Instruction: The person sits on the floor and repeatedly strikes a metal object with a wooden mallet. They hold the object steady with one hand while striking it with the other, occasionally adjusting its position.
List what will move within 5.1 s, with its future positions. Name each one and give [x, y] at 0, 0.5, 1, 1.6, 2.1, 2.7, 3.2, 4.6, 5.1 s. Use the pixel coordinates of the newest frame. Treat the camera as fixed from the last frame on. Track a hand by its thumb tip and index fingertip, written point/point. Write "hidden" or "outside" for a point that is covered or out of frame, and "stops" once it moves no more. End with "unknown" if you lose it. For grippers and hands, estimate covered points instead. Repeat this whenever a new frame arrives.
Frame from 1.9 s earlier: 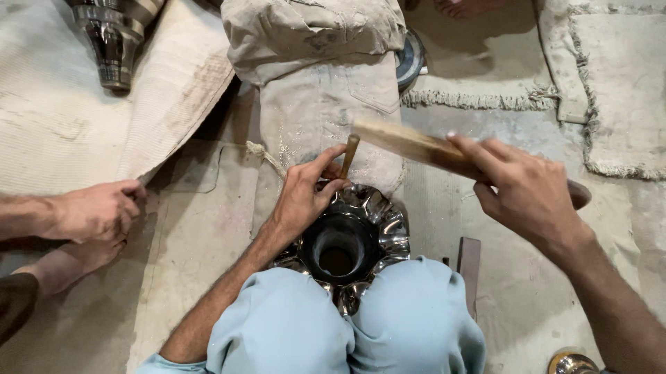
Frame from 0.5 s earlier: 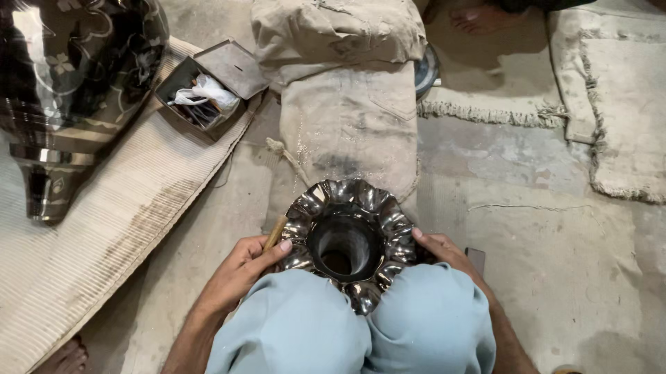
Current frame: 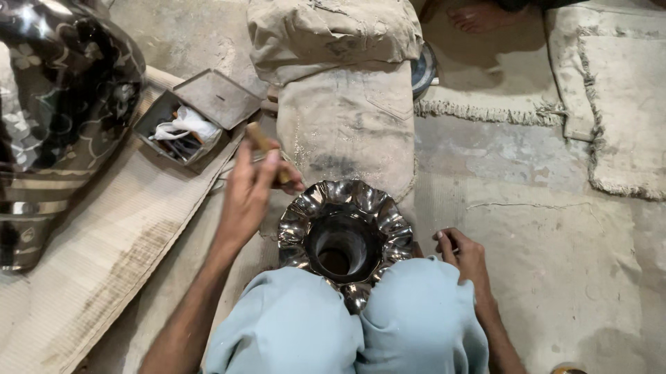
wooden mallet stick: [418, 251] [417, 246] [486, 200] [466, 128] [477, 145] [479, 154] [479, 153] [480, 161] [474, 150]
small chisel punch: [267, 152] [350, 133] [361, 139] [369, 142] [372, 145] [370, 145] [368, 146] [369, 158] [370, 160]
left hand: [273, 154]/[280, 149] [355, 160]/[347, 124] [360, 168]/[359, 133] [363, 169]/[370, 136] [364, 171]/[372, 138] [363, 170]/[371, 138] [362, 172]/[368, 137] [362, 182]/[372, 153] [361, 185]/[370, 154]
right hand: [439, 235]/[438, 235] [414, 262]/[419, 257] [466, 231]/[489, 204] [468, 179]/[483, 139] [487, 173]/[475, 123] [490, 180]/[469, 133] [488, 177]/[471, 130] [487, 186]/[478, 138] [482, 186]/[481, 131]

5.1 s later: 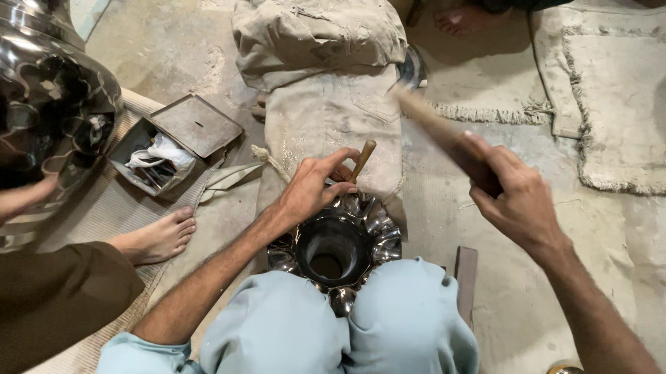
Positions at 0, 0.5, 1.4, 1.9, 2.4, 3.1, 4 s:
wooden mallet stick: [463, 151] [475, 144] [454, 168] [472, 166] [474, 174] stops
small chisel punch: [361, 163] [363, 165] [363, 148] [366, 154] [369, 157] stops
left hand: [354, 188]/[361, 157] [355, 189]/[361, 159] [355, 176]/[363, 137] [355, 179]/[367, 142] [355, 180]/[370, 145] stops
right hand: [473, 185]/[469, 131] [470, 189]/[486, 135] [472, 201]/[473, 162] [488, 195]/[475, 146] [486, 200]/[476, 153] [490, 197]/[475, 151] [491, 193]/[476, 150]

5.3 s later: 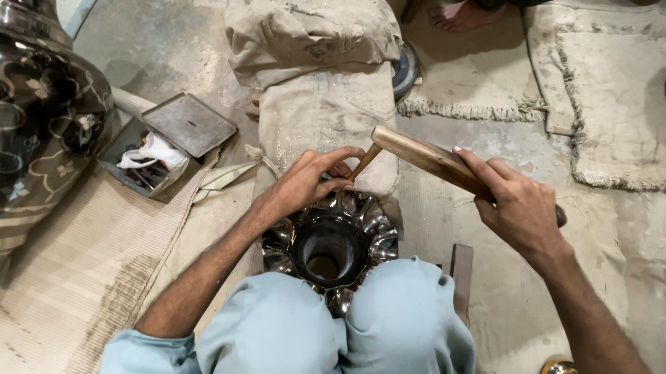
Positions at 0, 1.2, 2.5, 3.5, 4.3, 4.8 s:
wooden mallet stick: [466, 176] [463, 161] [473, 172] [450, 123] [474, 153] [475, 158]
small chisel punch: [364, 162] [358, 162] [347, 155] [349, 149] [350, 152] [353, 152]
left hand: [349, 185]/[362, 152] [347, 186]/[357, 154] [344, 172]/[350, 140] stops
right hand: [484, 197]/[466, 154] [477, 187]/[472, 138] [482, 190]/[470, 147] [472, 166]/[468, 112] [480, 172]/[460, 134] [478, 177]/[458, 137]

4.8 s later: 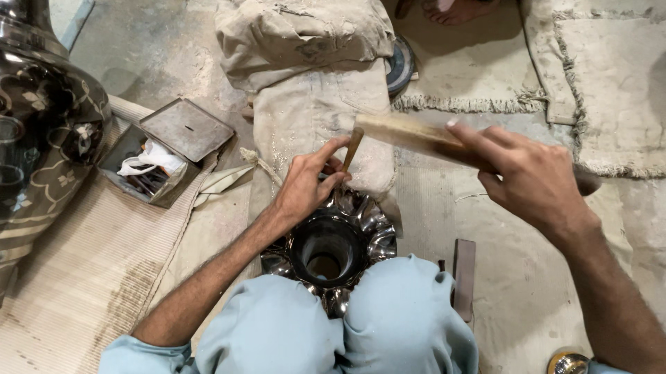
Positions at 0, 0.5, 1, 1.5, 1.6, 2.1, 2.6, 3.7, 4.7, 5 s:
wooden mallet stick: [475, 152] [473, 156] [462, 147] [468, 147] [466, 147] [458, 131] [457, 131] [471, 165] [411, 249] [411, 249]
small chisel punch: [352, 151] [352, 152] [351, 152] [353, 152] [353, 153] [354, 155] [354, 158] [357, 163] [247, 179] [243, 176]
left hand: [349, 176]/[351, 138] [347, 177]/[350, 140] [348, 179]/[348, 144] [349, 178]/[352, 142] [349, 180]/[352, 144] [348, 182]/[351, 146] [348, 186]/[352, 149] [348, 189]/[355, 152] [279, 198]/[256, 171] [275, 196]/[254, 171]
right hand: [479, 170]/[456, 131] [483, 175]/[455, 135] [477, 175]/[463, 125] [484, 173]/[471, 123] [477, 179]/[468, 125] [472, 174]/[470, 119] [470, 175]/[472, 123] [478, 185]/[464, 144] [418, 282]/[423, 258] [419, 290]/[416, 257]

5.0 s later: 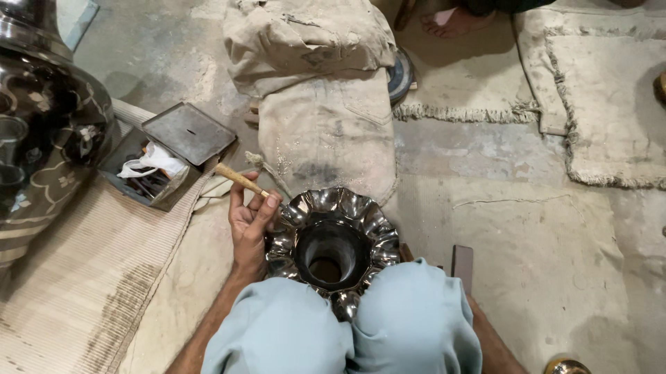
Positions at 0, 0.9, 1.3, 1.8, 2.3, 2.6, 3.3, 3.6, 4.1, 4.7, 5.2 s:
wooden mallet stick: [406, 253] [406, 253] [412, 259] [484, 208] [470, 151] [469, 152] [472, 159] [473, 157] [467, 152] [471, 170] [476, 173]
small chisel punch: [242, 181] [290, 162] [362, 150] [369, 151] [372, 153] [371, 153] [369, 156] [369, 159] [368, 164] [369, 167] [370, 172]
left hand: [274, 201]/[253, 175] [308, 190]/[292, 148] [361, 178]/[363, 143] [361, 179]/[368, 141] [361, 178]/[372, 145] [361, 180]/[370, 147] [363, 183]/[368, 150] [363, 187]/[368, 154] [359, 189]/[366, 159] [360, 193]/[367, 164] [362, 197]/[370, 165]
right hand: [415, 297]/[412, 264] [433, 236]/[430, 253] [417, 271]/[424, 277] [471, 233]/[486, 206] [494, 190]/[487, 144] [485, 185]/[481, 134] [487, 186]/[474, 136] [487, 184]/[473, 136] [485, 189]/[476, 142] [482, 196]/[465, 150] [490, 194]/[474, 148]

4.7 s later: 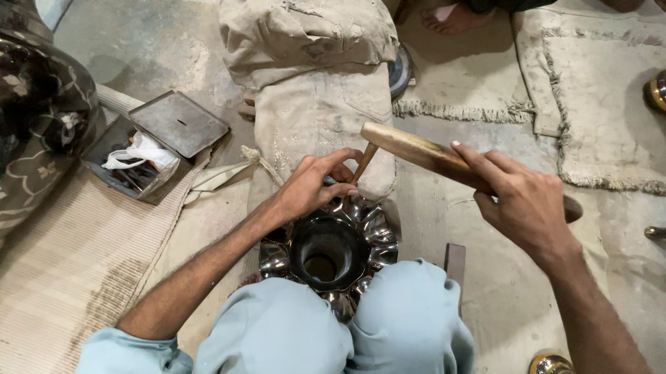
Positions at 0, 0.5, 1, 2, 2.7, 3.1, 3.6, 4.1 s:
wooden mallet stick: [468, 169] [474, 173] [474, 188] [485, 168] [480, 179] [482, 172] [480, 172] [483, 165]
left hand: [355, 189]/[362, 160] [356, 193]/[366, 161] [356, 185]/[369, 158] [358, 179]/[374, 144] [358, 186]/[377, 152] [357, 181]/[375, 148] stops
right hand: [476, 195]/[461, 149] [483, 193]/[470, 148] [483, 213]/[472, 168] [497, 191]/[493, 141] [489, 198]/[491, 151] [493, 197]/[486, 152] [488, 194]/[480, 151] [490, 189]/[490, 142]

